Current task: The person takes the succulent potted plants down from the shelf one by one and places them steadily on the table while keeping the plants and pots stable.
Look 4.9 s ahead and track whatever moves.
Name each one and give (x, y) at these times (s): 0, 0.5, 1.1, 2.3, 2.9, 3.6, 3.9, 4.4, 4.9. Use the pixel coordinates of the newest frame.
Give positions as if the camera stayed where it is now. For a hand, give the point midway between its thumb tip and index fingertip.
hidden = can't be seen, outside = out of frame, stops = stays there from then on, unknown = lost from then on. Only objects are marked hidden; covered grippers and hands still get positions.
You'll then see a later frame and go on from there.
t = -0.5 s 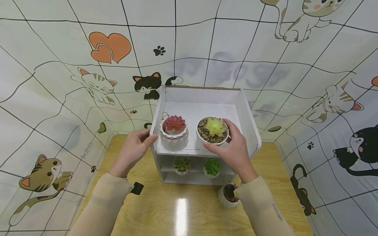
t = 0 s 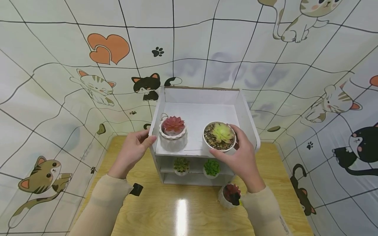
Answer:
yellow-green succulent in a white pot with pebbles: (219, 138) (223, 142) (223, 148) (221, 162) (215, 169) (210, 175) (209, 177) (209, 180) (210, 184)
right hand: (223, 137) (226, 141) (227, 148) (226, 162) (219, 170) (214, 176) (213, 179) (212, 182) (213, 185)

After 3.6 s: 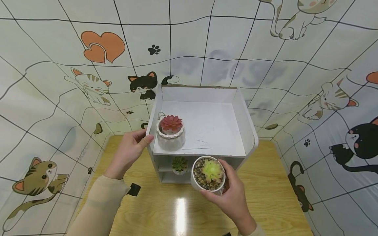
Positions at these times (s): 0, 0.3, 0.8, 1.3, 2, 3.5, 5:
yellow-green succulent in a white pot with pebbles: (209, 174) (207, 176) (208, 179) (208, 183) (213, 187) (214, 192) (210, 196)
right hand: (212, 175) (211, 178) (211, 180) (211, 184) (214, 189) (218, 193) (213, 196)

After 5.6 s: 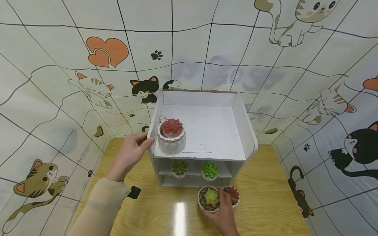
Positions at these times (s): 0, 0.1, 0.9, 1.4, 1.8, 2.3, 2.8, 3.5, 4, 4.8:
right hand: (211, 200) (211, 200) (209, 201) (209, 201) (210, 199) (210, 198) (211, 199) (215, 200) (220, 194) (232, 182)

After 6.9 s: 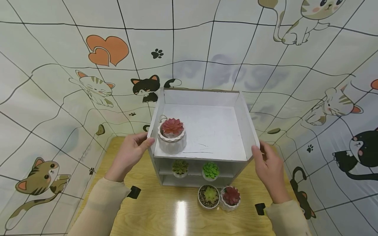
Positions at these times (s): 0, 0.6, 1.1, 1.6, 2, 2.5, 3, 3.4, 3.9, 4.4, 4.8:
left hand: (157, 136) (157, 135) (157, 135) (156, 135) (155, 135) (156, 131) (170, 129) (175, 129) (176, 129) (177, 131) (178, 132)
right hand: (258, 143) (259, 137) (258, 136) stops

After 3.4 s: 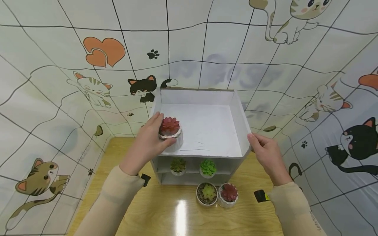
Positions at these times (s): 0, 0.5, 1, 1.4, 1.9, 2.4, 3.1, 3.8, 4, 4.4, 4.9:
red succulent in a white scalloped pot with twine: (170, 132) (171, 131) (170, 131) (170, 131) (170, 133) (168, 138) (168, 152) (168, 164) (169, 168) (169, 173) (170, 178)
left hand: (171, 127) (172, 127) (174, 129) (174, 131) (175, 132) (173, 136) (172, 151) (172, 165) (171, 168) (171, 173) (173, 179)

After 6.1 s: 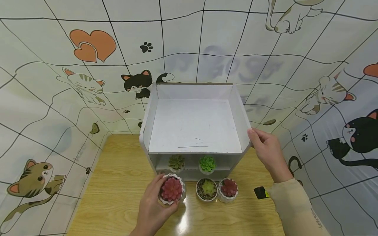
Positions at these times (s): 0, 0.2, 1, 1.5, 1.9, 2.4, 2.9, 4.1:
red succulent in a white scalloped pot with twine: (172, 189) (172, 190) (174, 192) (177, 192) (179, 193) (181, 193) (183, 192) (184, 192)
left hand: (174, 190) (173, 192) (177, 193) (180, 193) (183, 193) (184, 194) (187, 193) (187, 193)

